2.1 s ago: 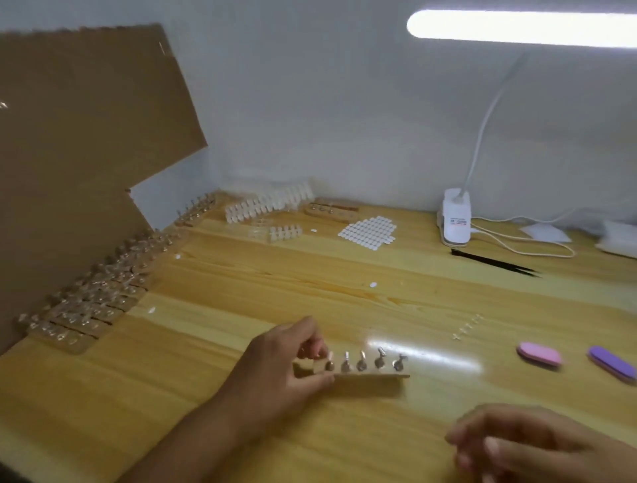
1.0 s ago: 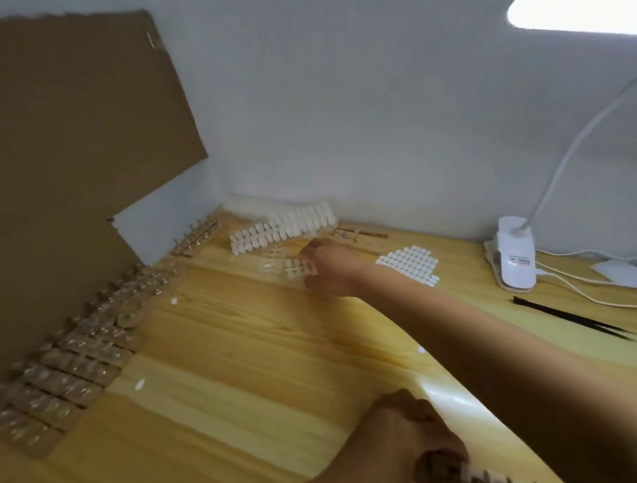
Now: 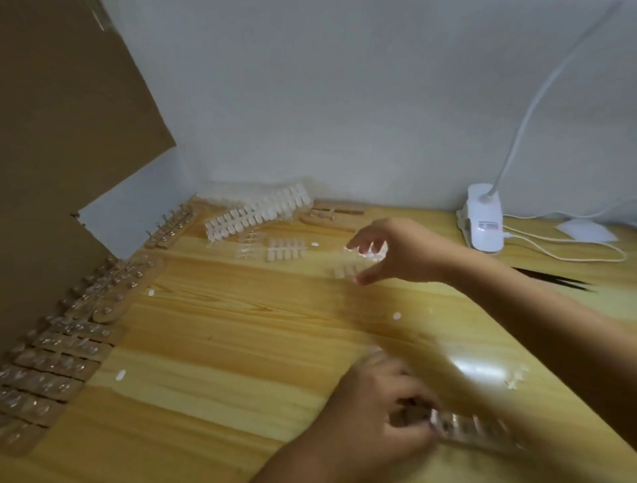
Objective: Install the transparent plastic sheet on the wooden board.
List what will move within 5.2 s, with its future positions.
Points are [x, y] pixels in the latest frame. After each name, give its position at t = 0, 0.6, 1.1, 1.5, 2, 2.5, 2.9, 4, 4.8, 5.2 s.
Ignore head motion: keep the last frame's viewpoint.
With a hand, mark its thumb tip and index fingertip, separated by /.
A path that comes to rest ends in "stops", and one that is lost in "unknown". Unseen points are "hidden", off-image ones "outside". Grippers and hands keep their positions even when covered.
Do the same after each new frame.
clear plastic nail tip strip: hidden hidden [509, 372] [510, 386] [502, 387] [507, 390] [516, 396] [532, 407] stops
wooden board with metal stands: hidden outside outside [546, 482] [537, 476] [538, 477] [538, 477] outside [540, 475] [539, 475]
clear plastic nail tip: hidden hidden hidden hidden hidden hidden [597, 387] [627, 478] outside outside

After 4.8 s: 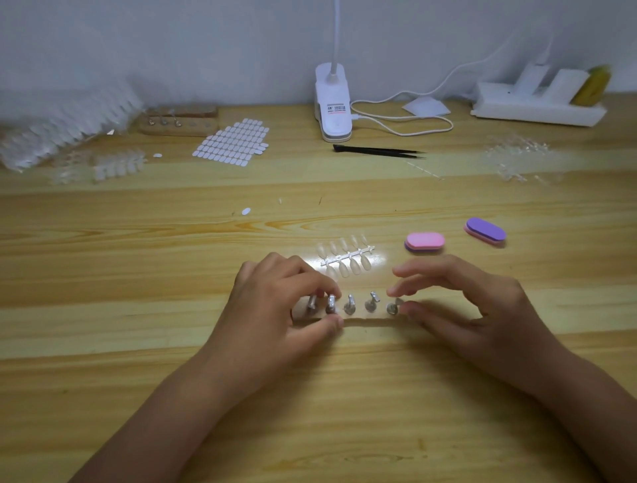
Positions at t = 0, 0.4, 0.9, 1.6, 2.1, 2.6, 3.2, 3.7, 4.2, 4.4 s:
clear plastic nail tip: hidden hidden hidden hidden hidden hidden [368, 247] [372, 291] stops
left hand: [346, 319]/[345, 300] [346, 318]/[345, 299] [346, 319]/[345, 299] [345, 319]/[344, 300] [349, 319]/[352, 266] [352, 317]/[347, 265] stops
right hand: [403, 304]/[399, 268] [401, 309]/[397, 269] [398, 296]/[413, 308] [403, 296]/[416, 308] [369, 255]/[358, 237] [364, 245]/[362, 247] [368, 245]/[375, 243] [376, 308]/[384, 294] [376, 313]/[383, 303] [376, 313]/[385, 304]

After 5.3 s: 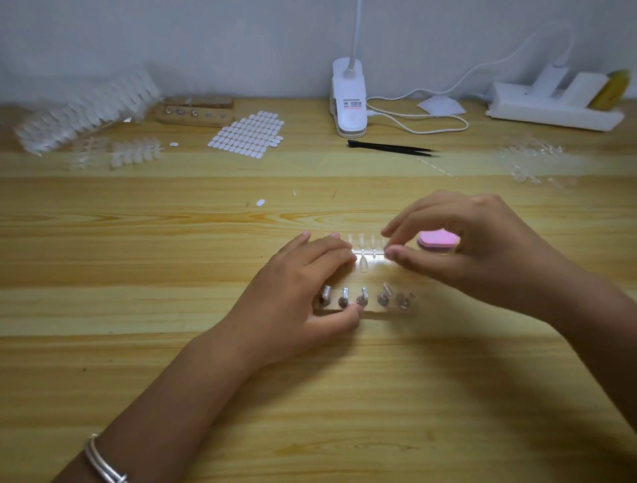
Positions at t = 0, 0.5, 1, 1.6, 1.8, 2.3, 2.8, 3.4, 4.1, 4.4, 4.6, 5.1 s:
clear plastic nail tip strip: [366, 252] [356, 247] [356, 250] [361, 249] [359, 249] [358, 249] [357, 250] [349, 256] stops
clear plastic nail tip: hidden hidden [366, 249] [364, 289] stops
clear plastic nail tip: hidden hidden hidden hidden hidden hidden hidden hidden [360, 244] [347, 286] [346, 294] [346, 293]
left hand: [364, 306]/[359, 256] [364, 308]/[360, 254] [361, 306]/[359, 257] [361, 304]/[357, 254] [361, 304]/[357, 254] [363, 307]/[356, 255] [360, 305]/[358, 253] [358, 310]/[345, 268] [360, 311]/[347, 272] [359, 308]/[351, 264] [355, 308]/[348, 270] [354, 312]/[350, 270]
right hand: [389, 255]/[388, 255] [362, 257]/[364, 254] [365, 252]/[366, 246] [367, 307]/[374, 282] [363, 313]/[371, 286] [361, 313]/[371, 294] [351, 265]/[362, 264] [356, 260]/[355, 257] [361, 245]/[364, 242] [348, 292]/[354, 283] [349, 310]/[352, 303] [344, 307]/[349, 303]

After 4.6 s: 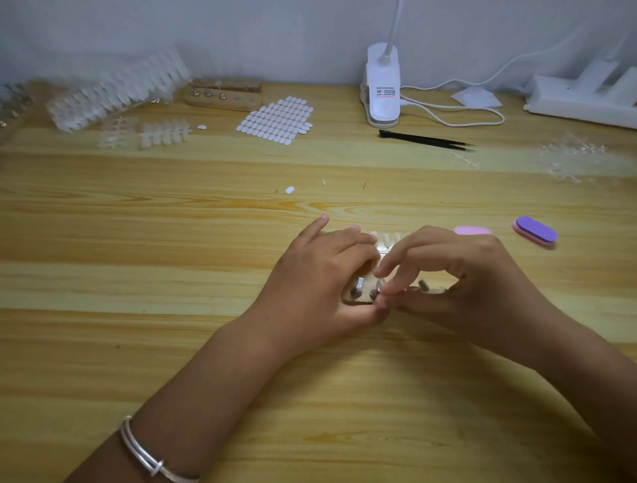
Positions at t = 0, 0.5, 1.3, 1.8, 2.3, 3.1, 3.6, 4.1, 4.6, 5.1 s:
clear plastic nail tip strip: [387, 244] [387, 244] [388, 251] [391, 245] [389, 244] hidden hidden [396, 257] [399, 250] [398, 248]
wooden board with metal stands: [383, 296] [383, 295] [394, 295] [395, 295] [394, 295] [383, 288] [384, 288] [367, 293] [397, 296] [400, 293]
clear plastic nail tip: hidden hidden hidden hidden [378, 249] [357, 283] [355, 285] [360, 282] hidden hidden
left hand: [388, 301]/[379, 262] [386, 305]/[381, 262] [390, 304]/[379, 257] [393, 299]/[378, 248] [395, 303]/[383, 250] [386, 311]/[381, 249] [384, 311]/[381, 255] [384, 306]/[377, 252] [364, 284]/[365, 273] [371, 284]/[360, 289]
right hand: [383, 303]/[389, 296] [378, 299]/[383, 295] [391, 241]/[392, 241] [374, 271]/[379, 255] [379, 254]/[382, 246] [354, 310]/[353, 287] [353, 307]/[355, 293] [371, 285]/[368, 265] [454, 259]/[447, 252] [428, 267]/[428, 260]

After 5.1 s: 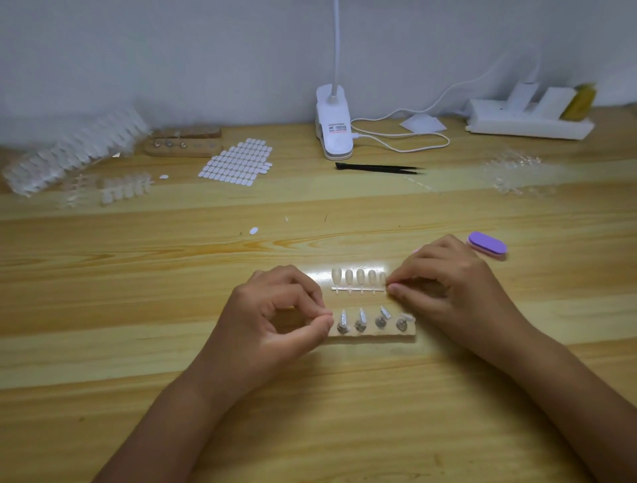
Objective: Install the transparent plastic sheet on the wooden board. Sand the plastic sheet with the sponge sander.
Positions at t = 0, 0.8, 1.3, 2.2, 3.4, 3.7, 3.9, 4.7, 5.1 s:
clear plastic nail tip strip: [358, 280] [363, 267] [357, 267] stops
wooden board with metal stands: [362, 326] [373, 324] [367, 332] [372, 348] [372, 360] stops
pink sponge sander: [423, 256] [423, 256] [428, 261] [433, 255] [431, 262] [433, 262] [438, 252] [399, 314] [388, 338]
metal nail stand: [402, 324] [402, 324] [402, 324] [402, 324] hidden hidden [435, 328] [376, 318] [376, 315]
clear plastic nail tip: [408, 317] [408, 317] [408, 317] [408, 317] hidden hidden [442, 330] [375, 317] [375, 314]
left hand: [334, 320]/[323, 327] [335, 312]/[316, 325] [333, 320]/[315, 326] [335, 315]/[328, 313] [412, 325]/[412, 298] [409, 326]/[408, 329] [436, 323]/[436, 325] [398, 329]/[391, 328] [399, 333]/[390, 325]
right hand: [392, 293]/[391, 286] [406, 282]/[385, 276] [421, 259]/[409, 252] [431, 260]/[439, 253] [429, 263]/[432, 254] [430, 264]/[434, 258] [435, 258]/[434, 235] [405, 307]/[395, 286] [398, 322]/[390, 302]

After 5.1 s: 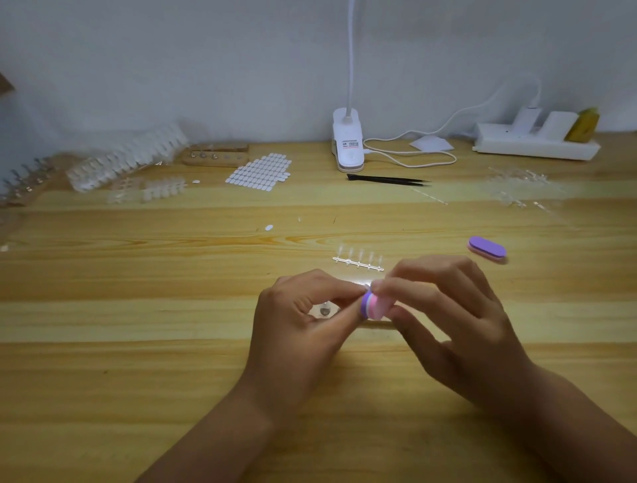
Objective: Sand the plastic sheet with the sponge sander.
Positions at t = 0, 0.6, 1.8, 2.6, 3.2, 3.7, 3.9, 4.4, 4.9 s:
pink sponge sander: [376, 304] [399, 275] [448, 294] [397, 281] [410, 265] [398, 277] [390, 291] [382, 287] [384, 284]
metal nail stand: [371, 293] [370, 289] [392, 303] [382, 303] [385, 299] [383, 303] hidden hidden hidden
clear plastic nail tip: [368, 287] [367, 284] [398, 285] [391, 283] [386, 282] hidden hidden hidden hidden
left hand: [387, 301]/[380, 296] [378, 298]/[376, 294] [389, 312]/[389, 258] [391, 311]/[386, 274] [394, 310]/[389, 277] [394, 313]/[391, 281] [395, 310]/[393, 279] [390, 301]/[390, 265] [386, 301]/[387, 266]
right hand: [390, 298]/[381, 275] [408, 276]/[403, 255] [406, 282]/[400, 271] [401, 291]/[389, 265] [412, 274]/[420, 246] [407, 280]/[402, 260] [403, 288]/[402, 267] [391, 290]/[395, 260] [391, 289]/[395, 257]

